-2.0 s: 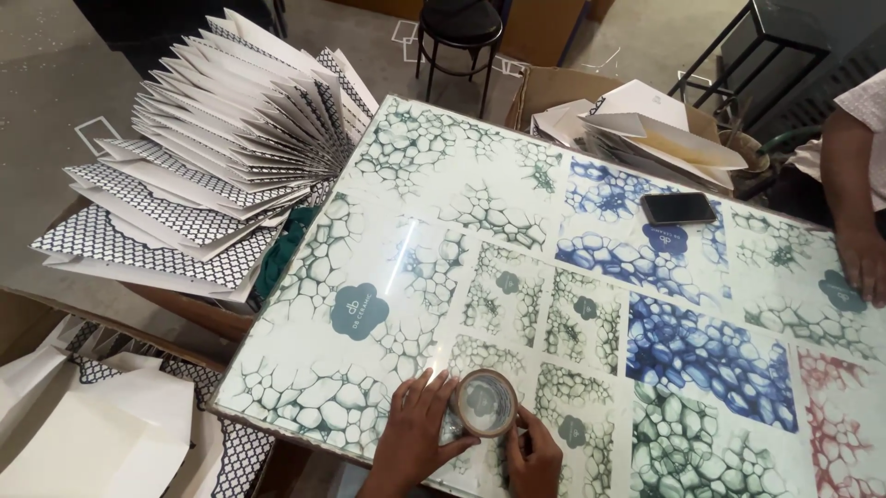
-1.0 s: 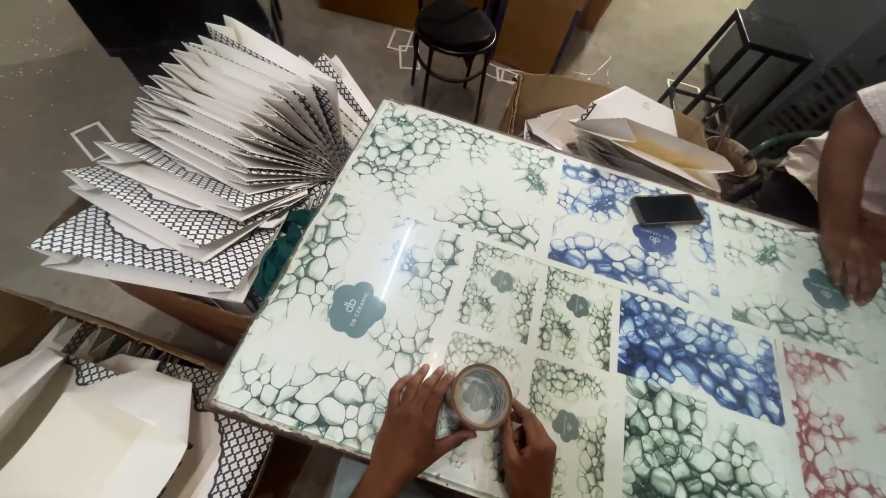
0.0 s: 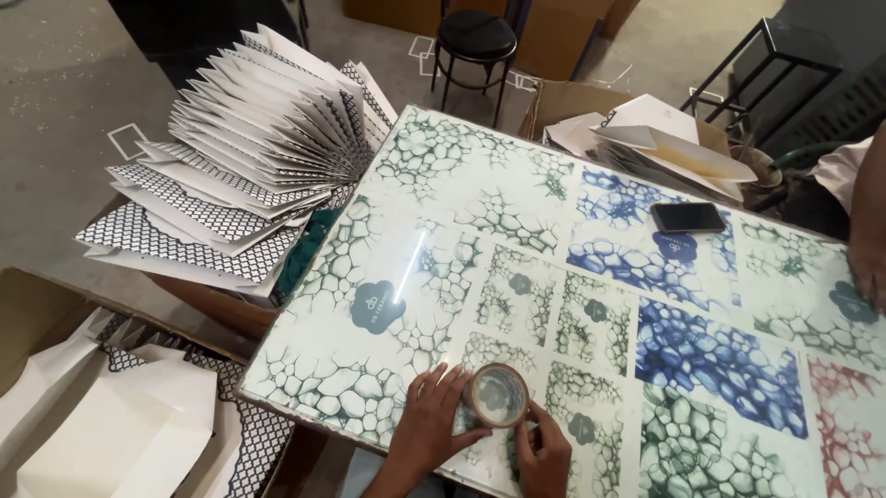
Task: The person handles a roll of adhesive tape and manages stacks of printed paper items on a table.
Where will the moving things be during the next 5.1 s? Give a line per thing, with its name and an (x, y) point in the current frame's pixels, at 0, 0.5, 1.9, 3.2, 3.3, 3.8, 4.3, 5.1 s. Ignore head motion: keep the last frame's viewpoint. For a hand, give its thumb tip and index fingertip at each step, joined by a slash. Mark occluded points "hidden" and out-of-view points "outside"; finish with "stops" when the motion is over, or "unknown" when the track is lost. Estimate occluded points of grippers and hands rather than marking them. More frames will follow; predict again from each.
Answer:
left hand: (487, 434)/(463, 372) (486, 435)/(462, 373) (484, 427)/(465, 366) (484, 427)/(464, 366) (483, 426)/(463, 365) (476, 439)/(495, 396) (482, 421)/(514, 405) (487, 414)/(515, 394)
right hand: (523, 423)/(530, 402) (501, 435)/(521, 396) (494, 434)/(517, 396) (493, 432)/(517, 394) (493, 431)/(516, 389) (499, 443)/(521, 423) (497, 449)/(531, 407) (513, 430)/(524, 401)

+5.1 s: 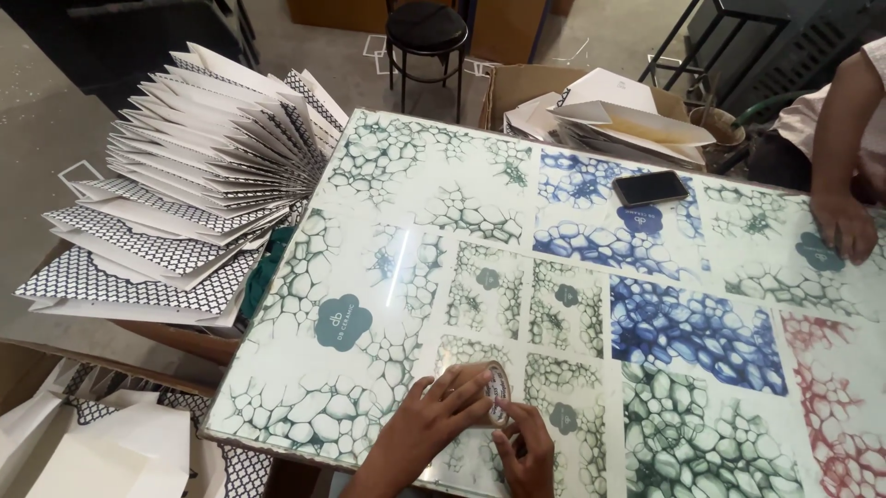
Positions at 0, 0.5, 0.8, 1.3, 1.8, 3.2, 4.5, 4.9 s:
roll of brown adhesive tape: (479, 394) (481, 391) (482, 391) (458, 399) (458, 399) (464, 399) (456, 406) (452, 404)
left hand: (461, 422)/(485, 398) (460, 422)/(485, 393) (473, 451)/(478, 397) (458, 446)/(437, 404) (457, 439)/(436, 400) (462, 439)/(446, 404) (473, 433)/(461, 409) (473, 430)/(462, 407)
right hand: (494, 431)/(501, 400) (492, 432)/(505, 393) (491, 431)/(504, 396) (478, 440)/(491, 398) (478, 439)/(490, 397) (476, 438)/(493, 395) (486, 428)/(496, 403) (485, 426)/(494, 400)

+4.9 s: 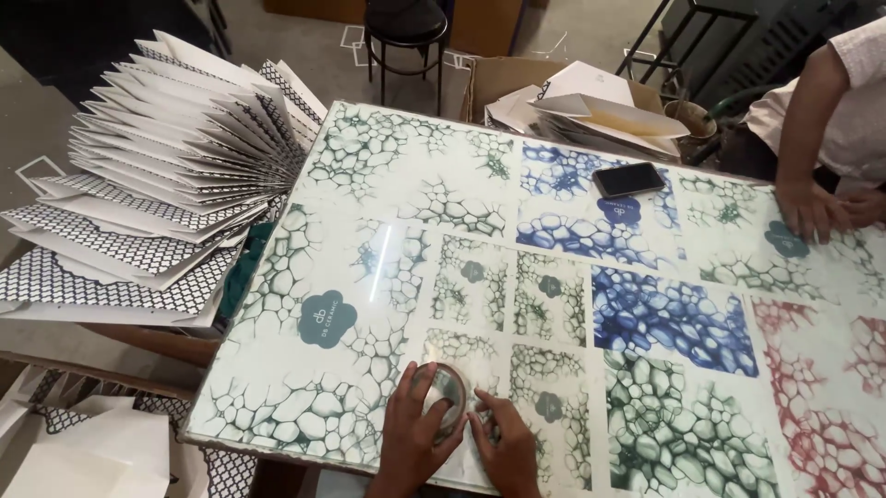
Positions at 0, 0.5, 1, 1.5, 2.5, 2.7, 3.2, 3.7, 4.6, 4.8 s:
roll of brown adhesive tape: (438, 397) (436, 398) (435, 397) (436, 398) (436, 398) (433, 399) (453, 386) stops
left hand: (459, 422)/(448, 400) (459, 423)/(448, 402) (459, 421)/(446, 403) (459, 422)/(446, 404) (458, 421)/(444, 406) (456, 422)/(441, 408) (459, 420)/(418, 353) unknown
right hand: (471, 417)/(479, 391) (473, 416)/(473, 396) (472, 415)/(473, 401) (472, 417)/(472, 401) (472, 415)/(471, 402) (469, 417)/(467, 401) (470, 418)/(476, 395) (474, 418)/(484, 382) (650, 315)/(568, 318) (657, 320)/(579, 322)

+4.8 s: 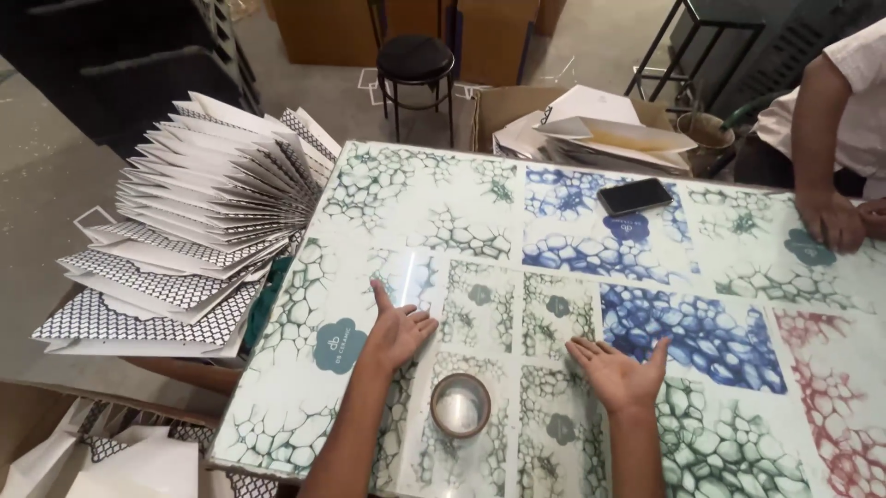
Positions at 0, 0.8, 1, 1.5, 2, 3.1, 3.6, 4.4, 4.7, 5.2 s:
roll of brown adhesive tape: (460, 405) (460, 405) (460, 405) (460, 405) (462, 426) (460, 423) (396, 329) (417, 377) stops
left hand: (369, 284)/(416, 309) (359, 301)/(403, 325) (368, 307)/(395, 327) (403, 347)/(408, 335) (491, 465)/(463, 397) (489, 456)/(457, 389) (358, 327)/(391, 326) (375, 368)/(413, 355) stops
right hand: (672, 337)/(595, 343) (677, 355)/(601, 358) (673, 356)/(603, 360) (651, 389)/(599, 361) (636, 386)/(598, 363) (637, 382)/(603, 364) (751, 396)/(658, 373) (675, 396)/(619, 359) (672, 394)/(611, 360) (673, 393)/(612, 360)

